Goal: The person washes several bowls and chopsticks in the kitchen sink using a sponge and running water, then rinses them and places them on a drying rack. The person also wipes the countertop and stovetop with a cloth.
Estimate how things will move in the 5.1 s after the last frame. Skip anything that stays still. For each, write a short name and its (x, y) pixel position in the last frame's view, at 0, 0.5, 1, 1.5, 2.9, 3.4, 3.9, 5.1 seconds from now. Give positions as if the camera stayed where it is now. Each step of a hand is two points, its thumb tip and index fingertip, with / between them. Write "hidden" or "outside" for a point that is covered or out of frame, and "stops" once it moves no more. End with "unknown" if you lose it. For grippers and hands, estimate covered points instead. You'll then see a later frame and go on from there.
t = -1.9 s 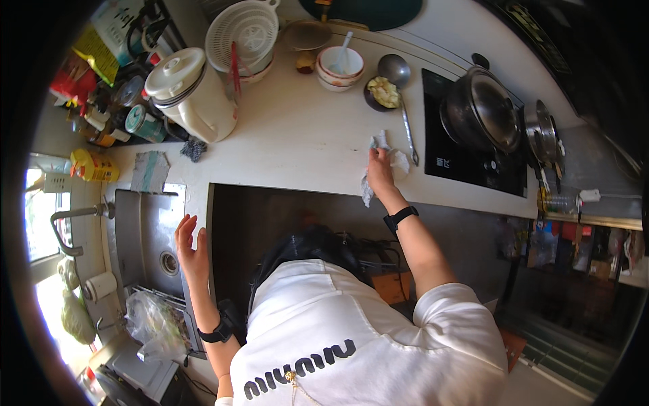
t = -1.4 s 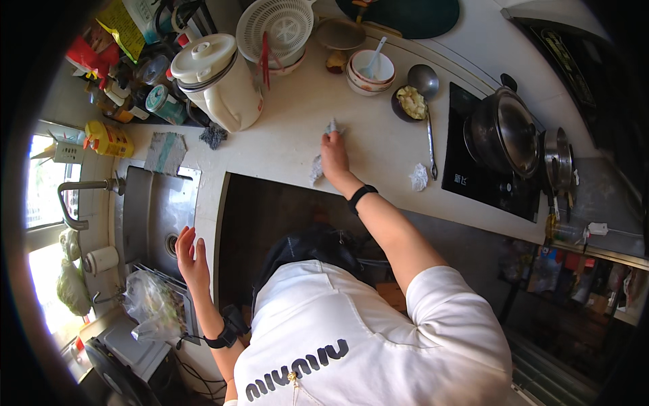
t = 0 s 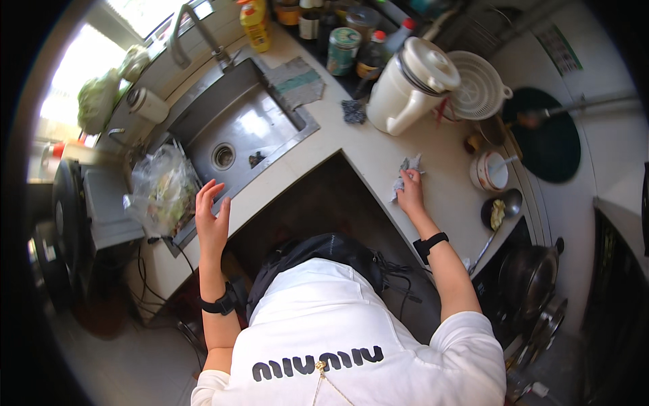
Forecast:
grey-white wiping cloth: (406, 176) (268, 129) (271, 156) (191, 233) (231, 107) (255, 137) (418, 248) (476, 262)
left hand: (226, 199)/(221, 186) (181, 233)/(175, 224) (155, 242)/(149, 234) (144, 274)/(138, 267) (199, 265)/(193, 262) (195, 254)/(190, 249) (238, 197)/(242, 186) (406, 248)/(411, 238)
right hand: (397, 189)/(400, 171) (270, 138)/(265, 127) (275, 161)/(267, 144) (209, 241)/(196, 241) (246, 106)/(230, 96) (272, 145)/(261, 133) (418, 255)/(425, 245) (465, 268)/(471, 265)

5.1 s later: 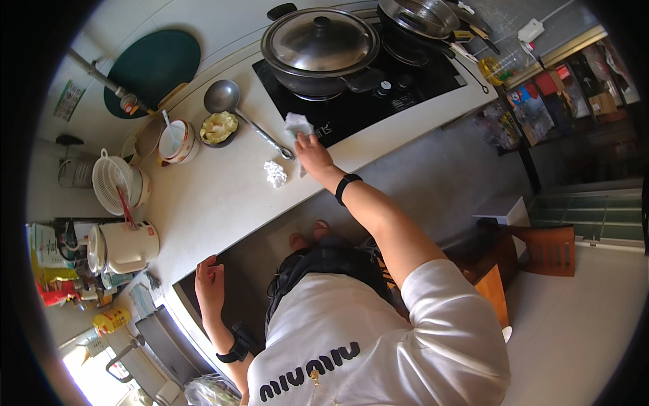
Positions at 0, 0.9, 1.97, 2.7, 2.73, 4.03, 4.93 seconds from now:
grey-white wiping cloth: (298, 132) (385, 119) (417, 105) (464, 75) (462, 73) (445, 60) (457, 75)
left hand: (219, 267)/(213, 258) (257, 191)/(253, 181) (368, 135)/(364, 124) (431, 119)/(422, 111) (431, 121)/(422, 114) (442, 127)/(433, 121) (441, 146)/(431, 138)
right hand: (304, 148)/(302, 138) (390, 134)/(388, 129) (424, 120)/(416, 114) (468, 85)/(466, 80) (465, 83)/(463, 79) (445, 68)/(442, 64) (465, 81)/(459, 72)

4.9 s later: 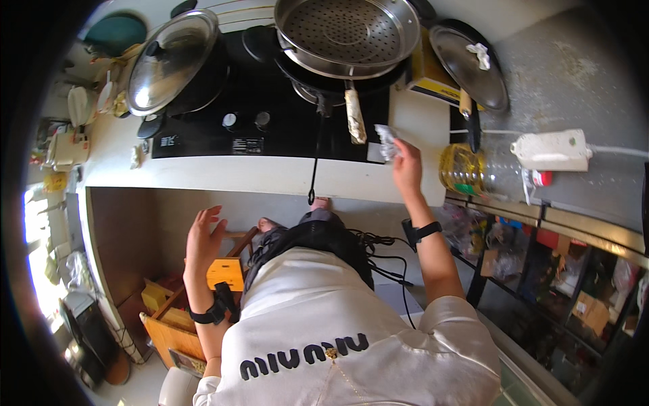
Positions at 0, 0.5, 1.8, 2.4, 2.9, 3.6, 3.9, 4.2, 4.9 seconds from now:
grey-white wiping cloth: (386, 143) (354, 165) (233, 137) (228, 144) (228, 144) (228, 144) (228, 144) hidden hidden
crumpled white tissue: (136, 156) (136, 156) (136, 156) (136, 156) (137, 150) (81, 205) (74, 228) (74, 255) (89, 290)
left hand: (223, 223)/(220, 208) (196, 233)/(193, 219) (175, 321)/(169, 319) (144, 208)/(140, 203) (151, 151)/(150, 153) (88, 202)/(91, 198) (80, 221)/(83, 215) (82, 246)/(87, 242) (93, 284)/(98, 283)
right hand: (397, 157)/(394, 141) (356, 177)/(353, 169) (236, 140)/(241, 127) (200, 170)/(200, 159) (150, 164)/(151, 155) (95, 193)/(99, 189) (83, 221)/(86, 218) (78, 245)/(81, 241) (80, 244)/(81, 240)

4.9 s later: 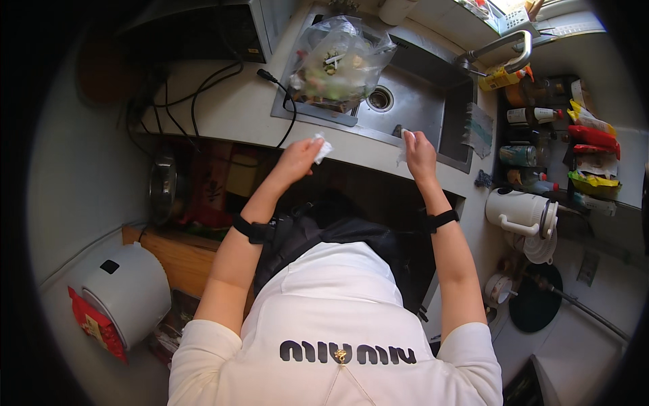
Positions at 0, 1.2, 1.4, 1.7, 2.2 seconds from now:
crumpled white tissue: (321, 149) (297, 141) (296, 139) (311, 128) (313, 127)
small torn piece of white tissue: (405, 145) (328, 112) (333, 114) stops
left hand: (322, 140)/(320, 156) (298, 139)/(296, 138) (298, 138)/(295, 137) (311, 135)/(307, 135) (312, 133)/(309, 131)
right hand: (407, 134)/(410, 137) (334, 123)/(334, 120) (339, 124)/(339, 121) (340, 122)/(339, 120) (344, 124)/(345, 123)

